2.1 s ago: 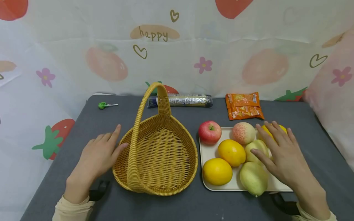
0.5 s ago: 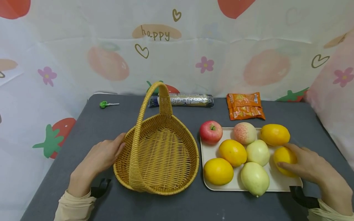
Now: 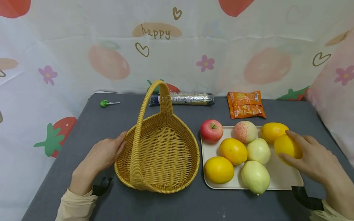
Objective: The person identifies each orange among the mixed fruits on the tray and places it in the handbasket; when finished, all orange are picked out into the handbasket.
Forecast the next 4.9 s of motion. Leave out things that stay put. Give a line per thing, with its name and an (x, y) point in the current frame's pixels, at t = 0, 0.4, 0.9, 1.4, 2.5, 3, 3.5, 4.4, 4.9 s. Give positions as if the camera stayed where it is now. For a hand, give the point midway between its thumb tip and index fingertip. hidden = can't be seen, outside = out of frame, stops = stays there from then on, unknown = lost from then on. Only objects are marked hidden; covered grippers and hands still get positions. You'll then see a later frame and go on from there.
yellow-orange orange: (288, 149) (282, 143) (264, 140) (235, 142) (194, 150) (178, 155) (173, 162) stops
right hand: (272, 139) (267, 136) (249, 138) (223, 142) (188, 153) (174, 157) (169, 160) stops

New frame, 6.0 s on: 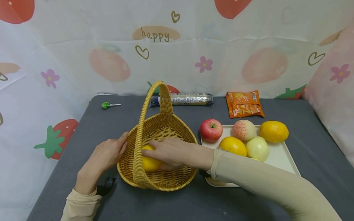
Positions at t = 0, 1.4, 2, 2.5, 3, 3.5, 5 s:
yellow-orange orange: (150, 158) (142, 163) stops
yellow-orange orange: (274, 131) (274, 131) (274, 131) (274, 131) (274, 131) (272, 131) (256, 117)
right hand: (151, 157) (148, 157) (165, 142) (233, 117) (261, 124) (260, 128) (248, 117)

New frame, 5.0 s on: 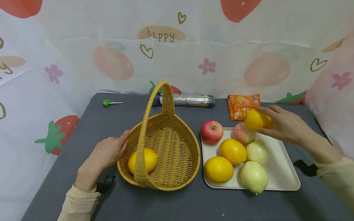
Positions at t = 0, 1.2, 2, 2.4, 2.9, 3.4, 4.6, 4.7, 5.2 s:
yellow-orange orange: (258, 120) (204, 125) (174, 134) (169, 137) (161, 135) (157, 139) (143, 144) stops
right hand: (249, 120) (197, 124) (169, 134) (164, 137) (157, 134) (152, 136) (146, 139) stops

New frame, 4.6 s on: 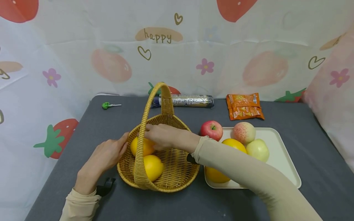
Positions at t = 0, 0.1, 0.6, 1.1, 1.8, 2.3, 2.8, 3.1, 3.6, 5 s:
right hand: (145, 140) (145, 141) (148, 140) (150, 141) (150, 140) (168, 128) (203, 132) (219, 138) (225, 145) (221, 148)

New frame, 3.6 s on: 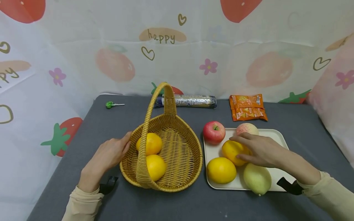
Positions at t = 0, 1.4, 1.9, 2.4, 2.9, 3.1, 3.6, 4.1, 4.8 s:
yellow-orange orange: (236, 153) (234, 152) (234, 144) (221, 131) (192, 123) (183, 123) (171, 125) (168, 127) (166, 128)
right hand: (227, 146) (224, 148) (224, 141) (212, 130) (185, 124) (176, 124) (166, 125) (164, 126) (165, 129)

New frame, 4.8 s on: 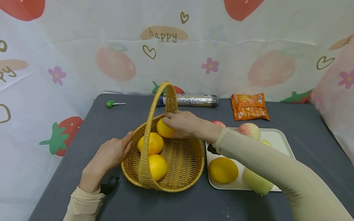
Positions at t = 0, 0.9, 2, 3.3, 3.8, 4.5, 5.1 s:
right hand: (167, 129) (170, 127) (183, 131) (215, 164) (217, 168) stops

